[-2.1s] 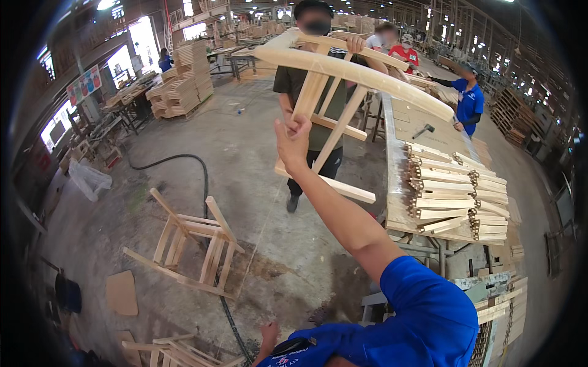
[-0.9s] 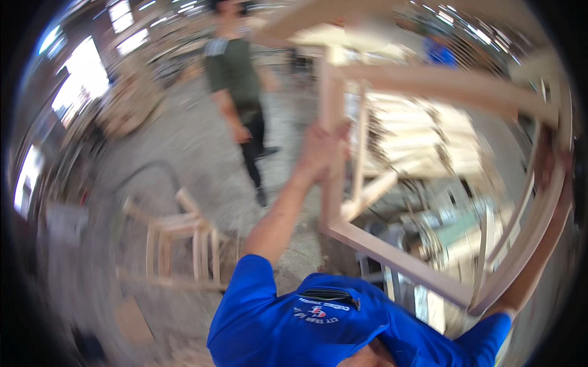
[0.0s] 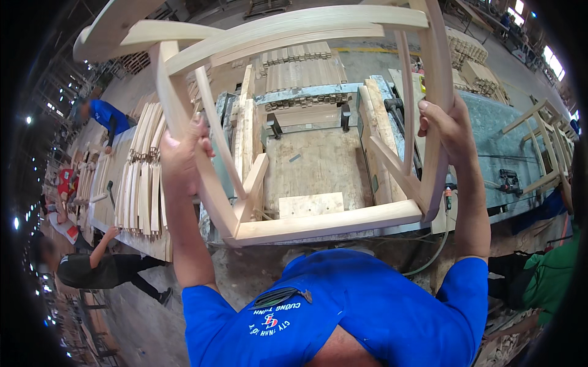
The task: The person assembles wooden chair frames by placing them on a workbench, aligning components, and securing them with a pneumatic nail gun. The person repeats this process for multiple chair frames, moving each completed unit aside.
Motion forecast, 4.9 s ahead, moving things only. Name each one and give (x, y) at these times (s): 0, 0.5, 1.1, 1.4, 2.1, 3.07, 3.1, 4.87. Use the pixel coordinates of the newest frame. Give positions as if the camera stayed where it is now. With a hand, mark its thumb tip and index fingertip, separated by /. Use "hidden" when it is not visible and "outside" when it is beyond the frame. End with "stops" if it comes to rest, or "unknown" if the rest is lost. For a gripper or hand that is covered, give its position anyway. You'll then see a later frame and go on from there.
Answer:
wooden chair frame: (299, 124) (289, 110) (308, 139) (308, 143) (309, 159) (308, 155) (308, 155) (308, 151)
left hand: (202, 114)/(200, 119) (221, 104)/(219, 111) (261, 128)/(259, 130) (282, 128)/(281, 136) (294, 188)/(292, 194) (272, 178)/(266, 172) (280, 177)/(274, 172) (300, 178)/(296, 185)
right hand: (422, 102)/(423, 88) (378, 93)/(382, 88) (357, 120)/(358, 118) (327, 148)/(333, 147) (303, 184)/(308, 194) (304, 187)/(308, 194) (304, 187)/(308, 193) outside

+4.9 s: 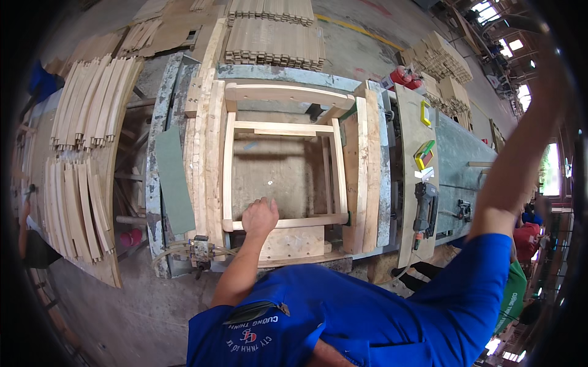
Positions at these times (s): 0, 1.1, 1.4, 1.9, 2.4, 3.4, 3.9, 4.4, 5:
black rubber mallet: hidden (297, 46) (437, 64) (394, 159) (391, 151) (388, 154) (388, 157) (398, 159) (398, 159)
flat green rectangular sheet: (174, 181) (174, 181) (174, 181) (174, 181) (174, 181) (174, 181) (166, 175) (307, 186) (285, 213)
left hand: (273, 201)/(265, 204) (273, 196)/(266, 200) (276, 201)/(269, 204) (271, 200)/(262, 202) (267, 199)/(259, 204) (205, 186)/(193, 183) (176, 199)/(159, 192) (268, 225)/(266, 220) (186, 246)/(177, 238)
right hand: (508, 24)/(502, 27) (304, 72)/(302, 85) (428, 95)/(416, 106) (389, 179)/(393, 175) (376, 178)/(382, 168) (381, 172)/(387, 164) (369, 179)/(382, 167) (316, 198)/(303, 190) (293, 220)/(283, 204)

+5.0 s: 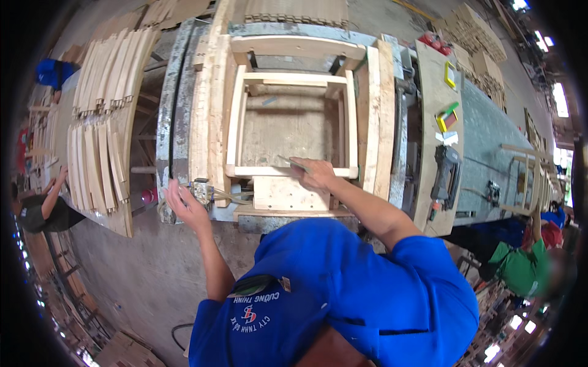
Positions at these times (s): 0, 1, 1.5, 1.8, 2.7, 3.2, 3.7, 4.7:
flat green rectangular sheet: (292, 163) (297, 158) (405, 33) (387, 28) (386, 31) (398, 34) (410, 37) (410, 37)
gray pneumatic nail gun: (446, 176) (446, 176) hidden hidden hidden (447, 167) (457, 178) (345, 145)
left hand: (186, 187)/(179, 179) (188, 181)/(180, 174) (189, 182)/(182, 175) (181, 197)/(172, 187) (296, 165)/(287, 173) (285, 163)/(283, 160) (321, 168)/(320, 162) (353, 152)/(368, 162)
right hand: (300, 170)/(292, 154) (300, 167)/(303, 162) (400, 25)/(402, 36) (383, 23)/(386, 39) (379, 30)/(383, 38) (438, 176)/(451, 171) (455, 164)/(453, 171) (338, 131)/(344, 149)

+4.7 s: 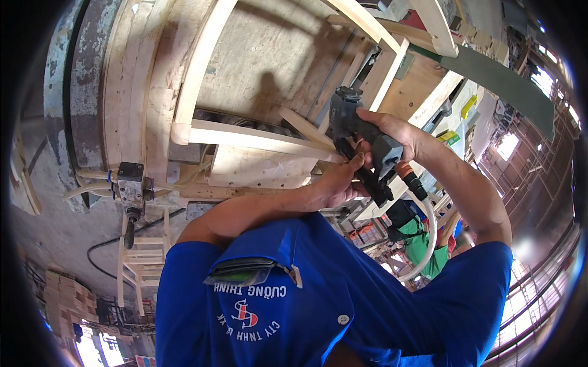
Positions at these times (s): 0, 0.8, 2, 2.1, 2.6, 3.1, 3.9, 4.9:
gray pneumatic nail gun: (365, 142) (418, 113) (455, 93) (454, 94) (454, 96) outside outside outside
left hand: (367, 152)/(371, 163) (393, 116)/(387, 118) (411, 65)/(410, 42) (411, 64)/(410, 41) (408, 64)/(410, 44) outside outside (284, 28)/(286, 19)
right hand: (359, 111)/(356, 139) (418, 109)/(406, 121) (417, 84)/(421, 75) (415, 84)/(419, 75) (415, 83)/(417, 77) (344, 36)/outside (328, 7)/outside (324, 5)/(319, 8)

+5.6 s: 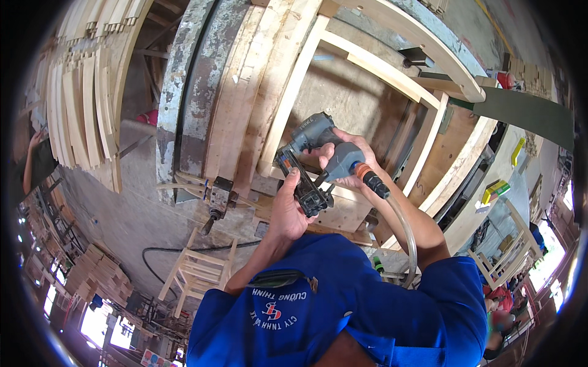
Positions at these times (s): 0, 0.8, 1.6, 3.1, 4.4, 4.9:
wooden chair frame: (354, 115) (354, 115) (354, 115) (354, 115) (370, 96) (537, 180)
flat green rectangular sheet: (519, 112) (519, 112) (519, 112) (276, 123) hidden hidden
gray pneumatic nail gun: (317, 161) (369, 204) (454, 246) stops
left hand: (291, 168)/(307, 171) (259, 209)/(257, 198) (206, 187)/(196, 183) (234, 123)/(242, 128) (298, 104)/(331, 75) unknown
right hand: (336, 130)/(314, 148) (388, 177)/(362, 185) (449, 234)/(463, 239) (385, 173)/(386, 143) (410, 174)/(417, 163) (475, 328)/(499, 317)

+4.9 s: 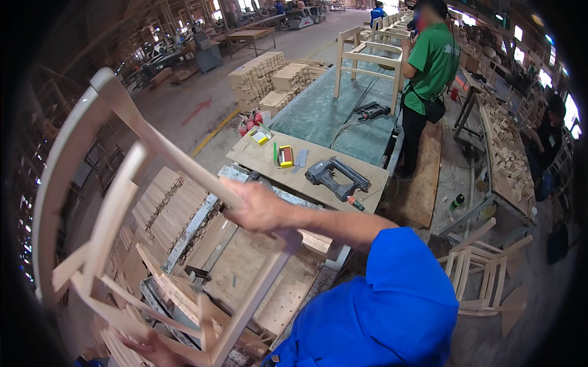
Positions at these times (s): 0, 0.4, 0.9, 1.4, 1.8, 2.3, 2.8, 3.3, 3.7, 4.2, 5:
wooden chair frame: (165, 239) (184, 191) (273, 107) (331, 94) (340, 99) (335, 94) (342, 99) (352, 93) (352, 93) hidden hidden
left hand: (145, 331)/(115, 327) (139, 298)/(136, 286) (250, 155)/(252, 148) (321, 110)/(321, 114) (328, 100)/(326, 105) (322, 79)/(324, 85) (330, 90)/(332, 99) (272, 223)/(273, 228) (302, 287)/(304, 287) outside outside
right hand: (229, 214)/(222, 192) (237, 28)/outside (383, 107)/(392, 101) (398, 102)/(405, 94) (391, 98)/(396, 94) (376, 87)/(382, 90) (382, 78)/(385, 84) (396, 137)/(396, 142) (335, 176)/(339, 184) (304, 310)/(303, 310) (324, 319)/(326, 313)

